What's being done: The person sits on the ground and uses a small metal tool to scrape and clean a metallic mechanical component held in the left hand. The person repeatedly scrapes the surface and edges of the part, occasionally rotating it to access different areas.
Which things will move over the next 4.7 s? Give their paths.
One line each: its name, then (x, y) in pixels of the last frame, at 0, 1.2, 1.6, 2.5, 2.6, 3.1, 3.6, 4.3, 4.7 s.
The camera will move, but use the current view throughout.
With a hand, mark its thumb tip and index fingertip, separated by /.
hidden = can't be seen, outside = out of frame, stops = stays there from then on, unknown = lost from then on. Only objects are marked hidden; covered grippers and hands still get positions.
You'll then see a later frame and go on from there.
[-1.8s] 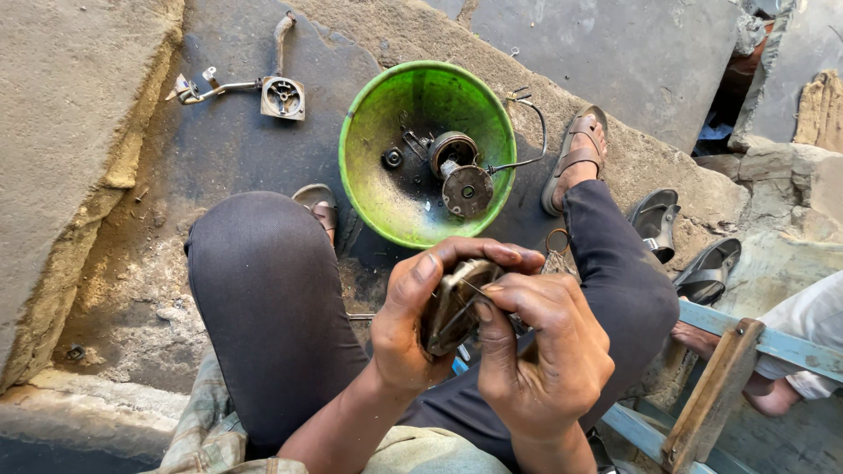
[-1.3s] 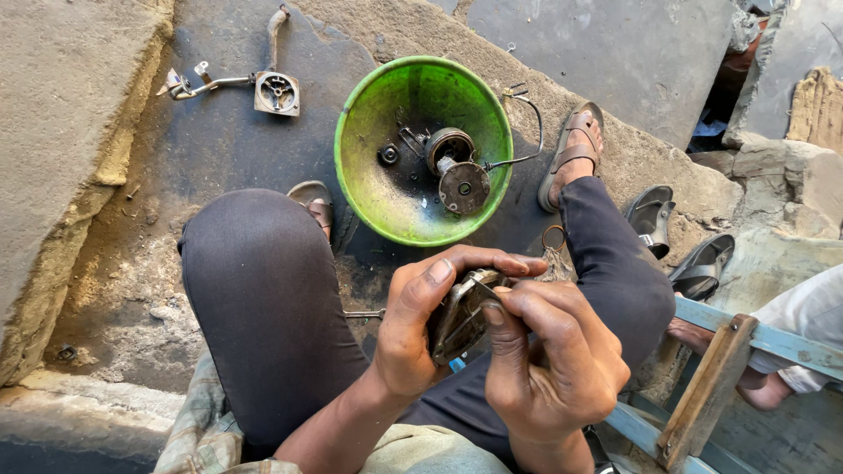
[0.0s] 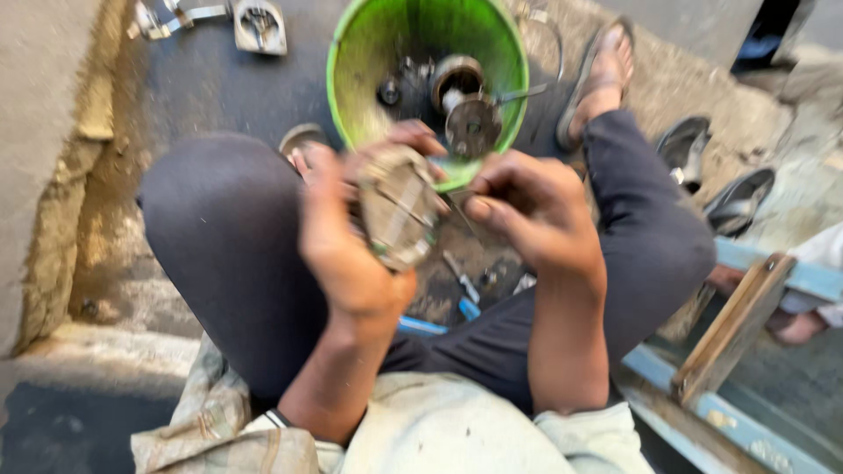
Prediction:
ribbed metal cover plate: (398, 208) (366, 192) (424, 241) (432, 236) (435, 238) (434, 238) (440, 239) (427, 223) (428, 226)
small steel spanner: hidden hidden (534, 284) (555, 300) (546, 313) (585, 322) (570, 381) (586, 243) (550, 267)
left hand: (306, 141)/(413, 131) (305, 147)/(384, 110) (379, 170)/(439, 181) (394, 168)/(448, 180) (400, 169)/(453, 181) (401, 171)/(454, 180) (403, 167)/(459, 178) (389, 157)/(445, 159) (390, 158)/(449, 160)
right hand: (471, 207)/(481, 201) (398, 225)/(386, 196) (520, 292)/(531, 257) (550, 339)/(589, 326) (520, 325)/(521, 299) (557, 356)/(622, 355) (516, 296)/(514, 291) (568, 255)/(560, 238) (487, 272)/(498, 280)

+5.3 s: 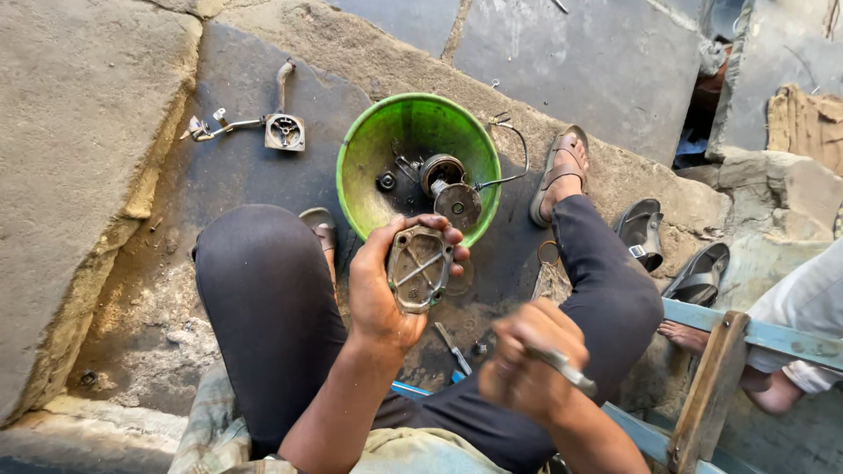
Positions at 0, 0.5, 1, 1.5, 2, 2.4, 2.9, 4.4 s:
ribbed metal cover plate: (419, 269) (419, 270) (421, 275) (421, 276) (426, 278) (423, 280) (383, 264) (373, 253)
small steel spanner: (558, 366) (560, 344) (504, 304) (463, 287) (457, 289) (534, 391) (440, 287) hidden
left hand: (394, 217)/(436, 219) (394, 223)/(433, 225) (395, 226)/(436, 232) (395, 224)/(435, 227) (403, 226)/(445, 231) (401, 230)/(443, 233) (345, 220)/(394, 213) (336, 213)/(383, 205)
right hand: (486, 314)/(487, 315) (500, 322)/(498, 331) (492, 323)/(492, 326) (490, 317)/(488, 312) (484, 319)/(487, 319) (485, 332)/(489, 331) (451, 306)/(442, 301) (407, 235)/(402, 225)

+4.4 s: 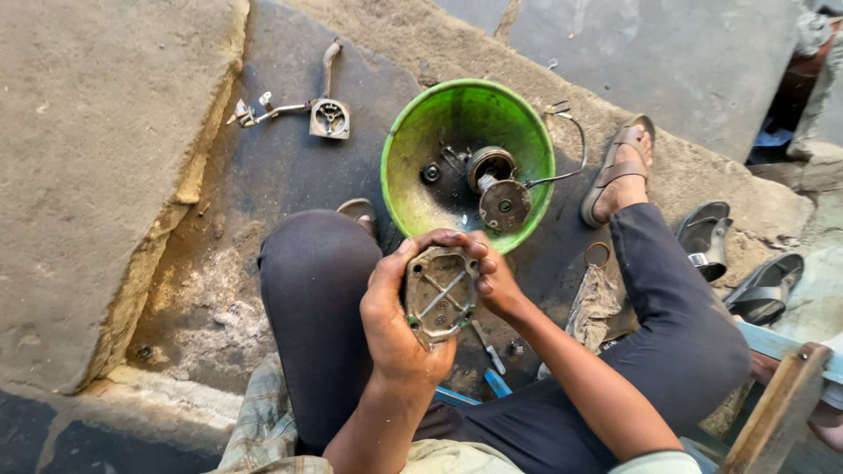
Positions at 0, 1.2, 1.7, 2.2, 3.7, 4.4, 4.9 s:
ribbed metal cover plate: (440, 294) (508, 319) (507, 317) (517, 326) (516, 332) (514, 336) (522, 338)
small metal scraper blade: hidden (524, 302) hidden hidden (532, 312) stops
left hand: (401, 246)/(453, 241) (486, 276)/(537, 275) (483, 275)/(537, 274) (494, 271)/(546, 273) (497, 280)/(546, 283) (500, 284)/(552, 295) (506, 286)/(557, 294)
right hand: (460, 247)/(455, 234) (526, 306)/(543, 307) (527, 299)/(534, 301) (613, 332)/(623, 325) (532, 310)/(547, 315) (526, 321)/(542, 323) (536, 318)/(555, 319)

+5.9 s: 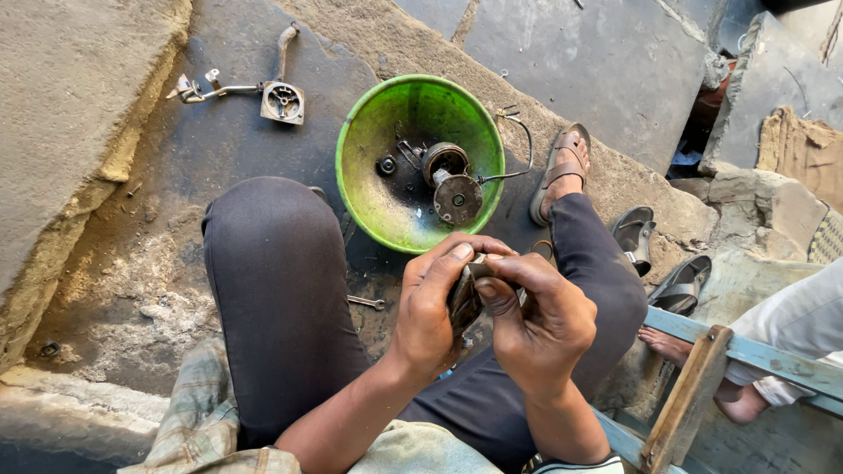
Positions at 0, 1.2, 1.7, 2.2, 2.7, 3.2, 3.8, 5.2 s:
ribbed metal cover plate: (466, 296) (452, 322) (442, 330) (440, 337) (447, 337) (448, 334) (446, 326) (430, 330)
small metal scraper blade: (479, 270) (474, 334) (460, 361) (455, 352) (458, 348) (460, 357) (454, 346) (439, 369)
left hand: (459, 250)/(502, 255) (425, 276)/(481, 281) (414, 283)/(465, 295) (412, 295)/(446, 314) (425, 300)/(445, 313) (422, 300)/(446, 320) (423, 322)/(432, 331) (390, 316)/(432, 332)
right hand: (484, 276)/(500, 261) (483, 336)/(493, 316) (456, 368)/(473, 354) (462, 355)/(473, 356) (466, 346)/(478, 354) (469, 353)/(483, 366) (467, 349)/(471, 340) (440, 383)/(449, 359)

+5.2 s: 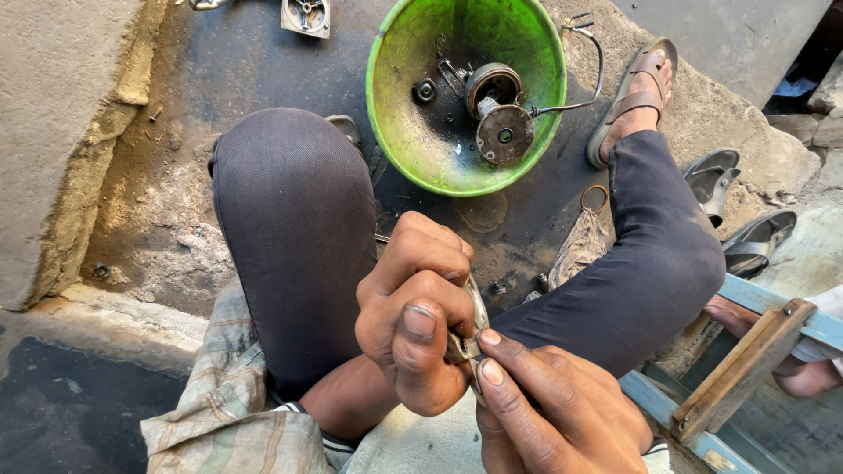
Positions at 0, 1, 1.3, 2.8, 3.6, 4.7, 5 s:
ribbed metal cover plate: (468, 327) (480, 328) (485, 324) (452, 346) (448, 361) (453, 374) (447, 371)
small metal scraper blade: (474, 365) (484, 357) hidden (467, 351) (456, 359) stops
left hand: (416, 314)/(469, 320) (442, 304)/(479, 314) (436, 307)/(473, 315) (430, 425)/(413, 384) (430, 448)/(430, 399) outside/(442, 424) outside/(436, 428)
right hand: (474, 374)/(489, 360) (495, 353)/(509, 347) (522, 311)/(540, 312) (467, 350)/(486, 347) (455, 360)/(471, 350) (465, 359)/(476, 351) (462, 363)/(469, 350)

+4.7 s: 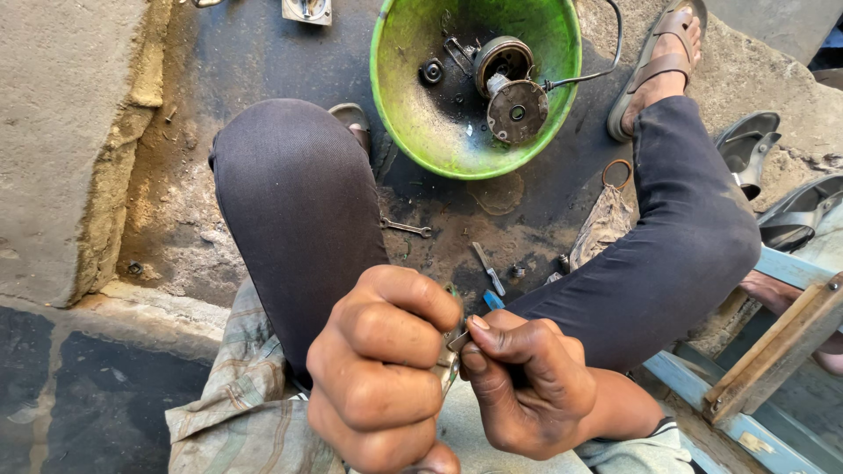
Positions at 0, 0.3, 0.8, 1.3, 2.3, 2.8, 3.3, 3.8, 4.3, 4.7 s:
ribbed metal cover plate: (448, 358) (444, 356) (434, 353) (433, 353) (437, 347) (444, 347) (428, 339) stops
small metal scraper blade: (458, 341) (456, 342) (448, 350) (447, 354) (450, 357) (455, 358) (451, 343) (447, 339) (444, 351) (449, 335)
left hand: outside/(437, 409) outside/(434, 412) (417, 472)/(424, 402) (405, 455)/(421, 388) (412, 443)/(422, 379) (410, 412)/(427, 371) (381, 427)/(400, 380) (372, 435)/(389, 384) (383, 451)/(395, 393) (381, 451)/(393, 400)
right hand: (469, 343)/(479, 335) (465, 347)/(472, 334) (455, 351)/(463, 336) (450, 352)/(458, 338) (448, 352)/(455, 341) (456, 352)/(460, 344) (461, 340)/(473, 325) (466, 349)/(465, 331) (468, 354)/(470, 336) (462, 344)/(467, 332)

